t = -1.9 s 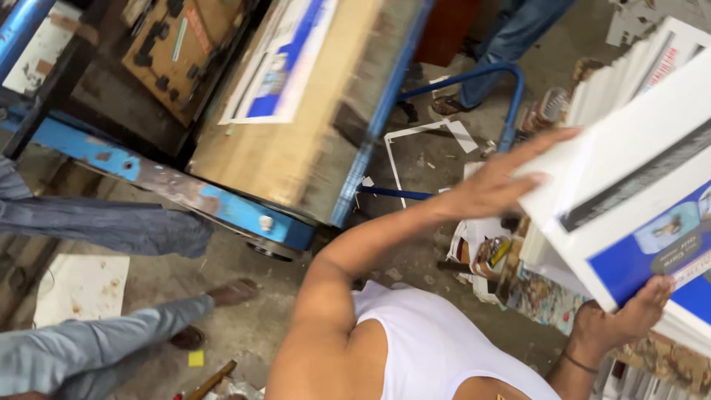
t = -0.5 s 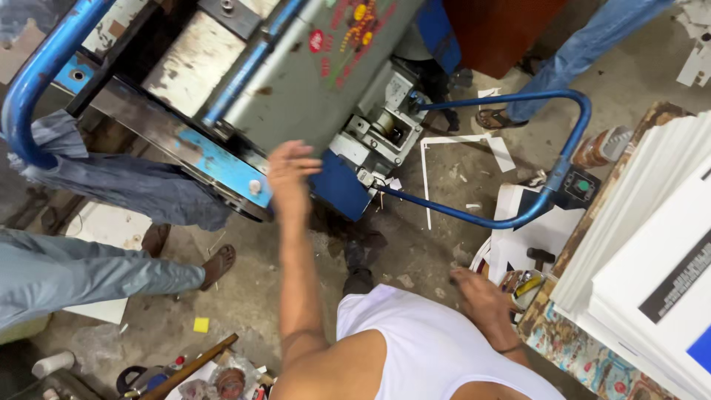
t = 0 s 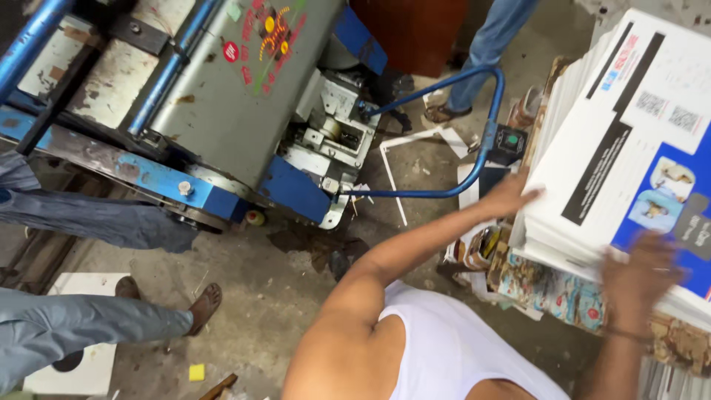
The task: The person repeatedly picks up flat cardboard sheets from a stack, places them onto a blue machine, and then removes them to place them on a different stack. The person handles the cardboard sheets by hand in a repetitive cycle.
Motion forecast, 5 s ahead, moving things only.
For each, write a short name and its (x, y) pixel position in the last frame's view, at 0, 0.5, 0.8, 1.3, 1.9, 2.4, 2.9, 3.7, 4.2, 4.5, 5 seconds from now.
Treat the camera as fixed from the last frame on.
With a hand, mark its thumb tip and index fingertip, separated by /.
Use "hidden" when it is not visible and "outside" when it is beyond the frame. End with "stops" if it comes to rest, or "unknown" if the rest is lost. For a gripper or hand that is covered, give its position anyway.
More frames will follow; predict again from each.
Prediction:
white and blue printed cardboard sheet: (650, 156) (600, 166) (412, 34) (321, 44) hidden hidden hidden hidden hidden hidden hidden
white and blue printed cardboard sheet: hidden (563, 177) (563, 177) (563, 177) (647, 145) (678, 162) (627, 177) (335, 67) hidden hidden hidden
white and blue printed cardboard sheet: hidden hidden hidden hidden hidden hidden (579, 139) (579, 139) (579, 139) (666, 138) (672, 137)
left hand: (544, 191)/(533, 161) (531, 177)/(543, 125) (329, 113)/(331, 94) (246, 109)/(240, 108) (171, 124)/(166, 106) (527, 194)/(514, 169) (545, 187)/(561, 140) (241, 111)/(238, 109) (130, 174)/(122, 163) (353, 166)/(366, 149) (572, 182)/(563, 145)
right hand: (608, 247)/(660, 236) (592, 270)/(634, 252) (469, 185)/(464, 158) (417, 149)/(411, 145) (562, 216)/(571, 207) (662, 257)/(706, 250) (585, 255)/(625, 241) (367, 143)/(364, 128) (421, 228)/(418, 221) (577, 248)/(580, 229) (566, 241)/(602, 217)

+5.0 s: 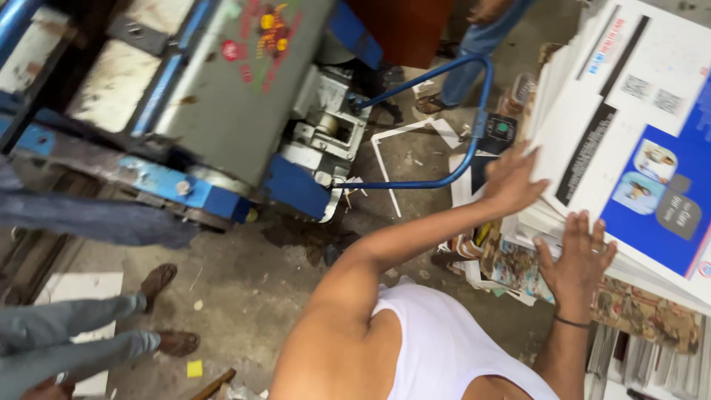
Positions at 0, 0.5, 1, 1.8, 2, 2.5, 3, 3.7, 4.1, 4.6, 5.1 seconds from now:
white and blue printed cardboard sheet: (639, 139) (459, 101) (302, 41) hidden hidden hidden hidden hidden hidden hidden hidden
white and blue printed cardboard sheet: hidden (614, 212) (614, 212) (614, 212) (615, 170) (648, 159) (528, 100) (300, 48) hidden hidden hidden
white and blue printed cardboard sheet: hidden hidden hidden hidden hidden hidden (582, 186) (582, 186) (582, 186) (686, 161) (678, 211)
left hand: (545, 182)/(538, 144) (380, 138)/(389, 116) (240, 115)/(240, 113) (215, 160)/(207, 144) (371, 180)/(376, 168) (519, 181)/(525, 150) (373, 124)/(383, 105) (211, 105)/(212, 105) (114, 165)/(106, 153) (500, 196)/(498, 165) (607, 198)/(632, 153)
right hand: (538, 241)/(573, 217) (505, 223)/(538, 211) (363, 145)/(356, 122) (439, 265)/(434, 253) (590, 252)/(597, 237) (512, 246)/(549, 220) (510, 218)/(532, 202) (381, 163)/(380, 155) (401, 244)/(402, 239) (683, 246)/outside (591, 253)/(631, 239)

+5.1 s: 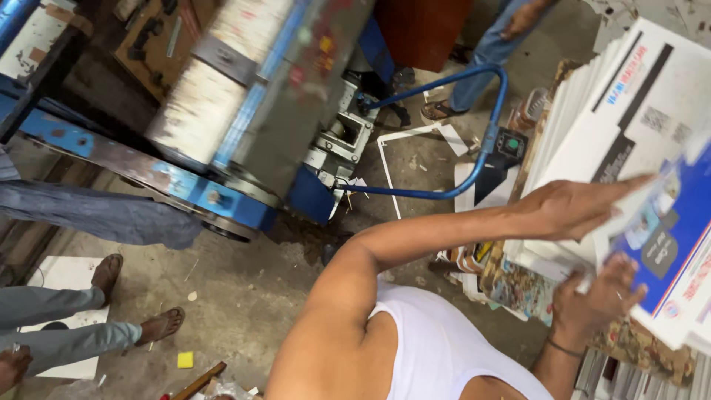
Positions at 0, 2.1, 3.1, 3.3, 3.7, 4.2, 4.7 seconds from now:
white and blue printed cardboard sheet: (639, 122) (677, 174) (397, 59) (359, 49) (303, 7) hidden hidden
white and blue printed cardboard sheet: hidden hidden (551, 168) (551, 168) (682, 143) (680, 181) (687, 183)
left hand: (600, 210)/(629, 167) (545, 201)/(533, 169) (294, 108)/(297, 101) (259, 101)/(258, 93) (174, 80)/(179, 79) (311, 142)/(320, 126) (538, 219)/(532, 184)
right hand: (580, 264)/(621, 253) (667, 281)/outside (422, 160)/(412, 134) (390, 142)/(383, 120) (634, 166)/(633, 164) (585, 177)/(596, 155) (554, 272)/(587, 251)

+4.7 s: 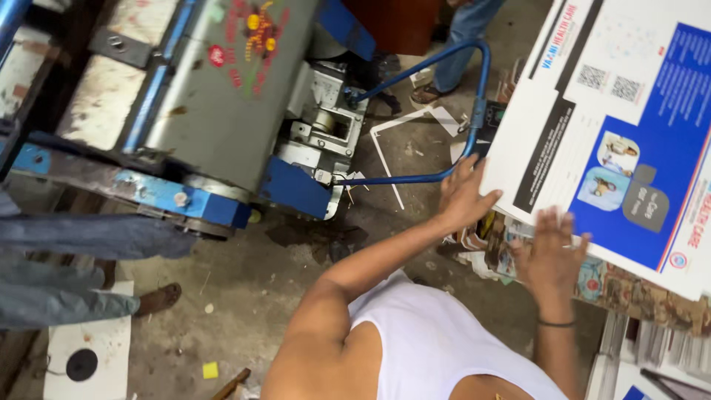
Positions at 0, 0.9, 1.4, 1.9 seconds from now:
white and blue printed cardboard sheet: (617, 128) (325, 45) (230, 47) hidden
white and blue printed cardboard sheet: (658, 201) (658, 201) (538, 105) (610, 112)
left hand: (494, 192)/(481, 158) (247, 120)/(247, 110) (139, 118)/(142, 116) (208, 155)/(201, 137)
right hand: (522, 241)/(548, 213) (358, 135)/(344, 112) (513, 168)/(522, 161) (547, 218)/(575, 191)

